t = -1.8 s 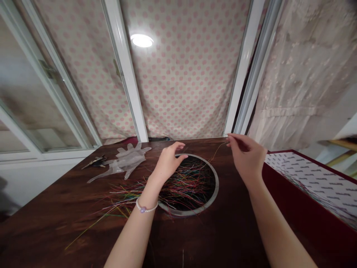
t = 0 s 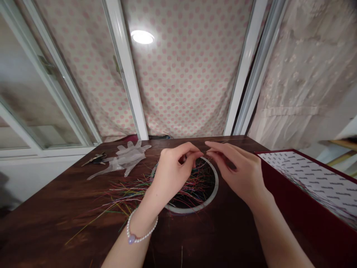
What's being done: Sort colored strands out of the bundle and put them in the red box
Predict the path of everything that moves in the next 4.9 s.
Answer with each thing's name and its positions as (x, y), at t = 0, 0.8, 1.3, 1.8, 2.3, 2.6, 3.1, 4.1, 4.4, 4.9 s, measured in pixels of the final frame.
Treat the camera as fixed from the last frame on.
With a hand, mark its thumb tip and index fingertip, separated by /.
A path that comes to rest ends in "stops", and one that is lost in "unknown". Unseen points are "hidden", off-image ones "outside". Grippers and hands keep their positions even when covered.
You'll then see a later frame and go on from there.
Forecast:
thin green strand: (196, 159) (199, 153) (197, 156) (208, 162) (202, 154) (202, 156) (206, 160) (212, 161) (213, 161) (188, 154)
left hand: (200, 154)/(200, 162) (200, 152)/(202, 154) (195, 156)/(197, 161) (199, 162)/(207, 166) (199, 155)/(200, 160) (196, 159)/(199, 165) (197, 165)/(202, 170) (200, 161)/(210, 164) (199, 163)/(213, 164) (184, 140)/(184, 146)
right hand: (214, 154)/(206, 147) (214, 154)/(207, 153) (213, 158)/(204, 155) (218, 158)/(218, 159) (214, 157)/(209, 154) (218, 161)/(210, 160) (222, 165)/(209, 169) (218, 156)/(220, 164) (222, 159)/(223, 168) (207, 155)/(201, 158)

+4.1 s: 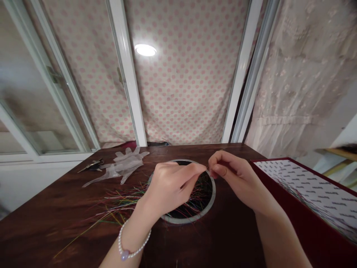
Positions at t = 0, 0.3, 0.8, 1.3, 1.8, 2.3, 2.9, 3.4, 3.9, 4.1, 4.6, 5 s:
thin green strand: (207, 170) (207, 169) (184, 163) (168, 174) (167, 179) (160, 182) (255, 128) (339, 183) hidden hidden hidden hidden
left hand: (195, 169)/(205, 172) (193, 171)/(207, 172) (180, 149)/(180, 155) (165, 144)/(164, 150) (152, 153)/(147, 151) (131, 153)/(119, 151) (93, 140)/(93, 129) (165, 160)/(165, 163) (168, 181)/(169, 176) (176, 182)/(175, 181) (181, 183)/(180, 180) (178, 167)/(178, 169)
right hand: (212, 165)/(214, 172) (215, 168)/(217, 177) (201, 163)/(196, 167) (170, 182)/(175, 184) (173, 187)/(171, 197) (179, 187)/(170, 188) (269, 147)/(263, 149) (341, 188)/(339, 189) unknown

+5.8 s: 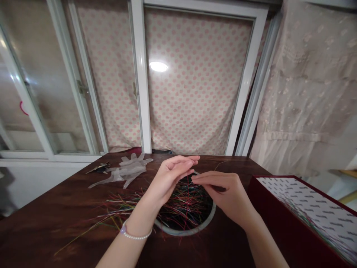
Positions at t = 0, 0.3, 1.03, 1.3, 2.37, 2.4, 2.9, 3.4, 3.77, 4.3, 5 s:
thin red strand: (189, 186) (184, 202) (202, 174) (204, 173) (204, 180) (205, 180) (206, 180) (210, 179) (207, 182) stops
left hand: (195, 164)/(196, 165) (195, 163)/(197, 165) (206, 174)/(205, 176) (208, 174)/(206, 176) (206, 172)/(207, 178) (206, 172)/(207, 178) (209, 175)/(208, 184) (210, 182)/(213, 184) (209, 183)/(211, 189) (206, 177)/(203, 186) (207, 176)/(202, 187)
right hand: (202, 182)/(191, 183) (195, 190)/(183, 192) (208, 176)/(204, 170) (212, 171)/(210, 172) (206, 183)/(208, 176) (206, 182)/(209, 176) (209, 178)/(208, 175) (212, 181)/(216, 182) (211, 184)/(213, 185) (215, 176)/(212, 173) (218, 181)/(213, 181)

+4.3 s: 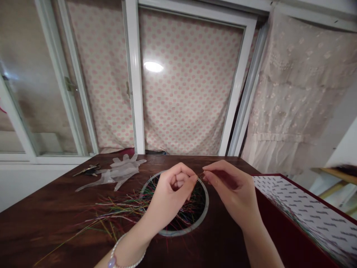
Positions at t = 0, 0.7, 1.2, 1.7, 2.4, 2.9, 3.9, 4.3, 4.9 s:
thin red strand: (199, 179) (198, 178) (198, 177) (194, 174) (192, 176) (190, 176) (190, 172) stops
left hand: (198, 175)/(194, 184) (198, 174)/(193, 184) (196, 175)/(191, 183) (194, 172)/(189, 181) (194, 176)/(187, 182) (191, 174)/(187, 181) (188, 173)/(189, 179) stops
right hand: (206, 175)/(203, 171) (208, 179)/(204, 178) (211, 179)/(201, 177) (206, 176)/(198, 171) (202, 188)/(195, 179) (200, 189)/(192, 178) (199, 180)/(191, 173) (198, 183)/(193, 176) (200, 179)/(191, 180)

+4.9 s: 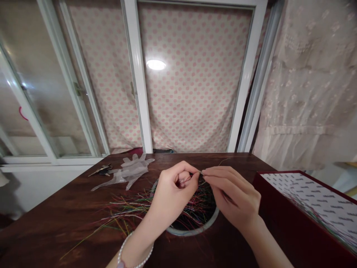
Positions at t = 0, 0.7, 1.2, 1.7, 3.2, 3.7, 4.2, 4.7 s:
thin red strand: (201, 173) (210, 179) (208, 176) (203, 173) (211, 187) (211, 185) (210, 181) (203, 175)
left hand: (198, 175)/(198, 182) (204, 180)/(209, 183) (206, 176)/(207, 182) (203, 172)/(203, 179) (203, 189)/(212, 192) (200, 186)/(212, 191) (194, 185)/(209, 192) (204, 176)/(210, 189)
right hand: (212, 181)/(203, 182) (213, 181)/(219, 181) (213, 180)/(217, 181) (209, 179)/(208, 177) (216, 188)/(214, 194) (223, 187)/(221, 196) (225, 182)/(220, 193) (221, 170)/(213, 160)

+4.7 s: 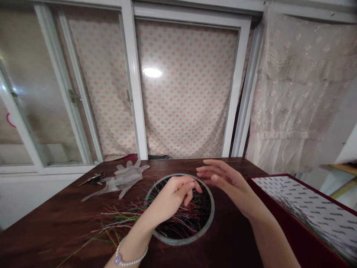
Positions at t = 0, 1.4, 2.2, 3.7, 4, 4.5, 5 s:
thin red strand: (195, 181) (184, 171) (182, 168) hidden hidden hidden hidden
left hand: (196, 182)/(202, 195) (188, 167)/(191, 176) (186, 168)/(189, 175) (186, 194)/(183, 193) (180, 185)/(180, 188) (174, 188)/(173, 187) (171, 198)/(171, 196)
right hand: (211, 176)/(204, 166) (199, 176)/(192, 170) (192, 183)/(184, 184) unknown

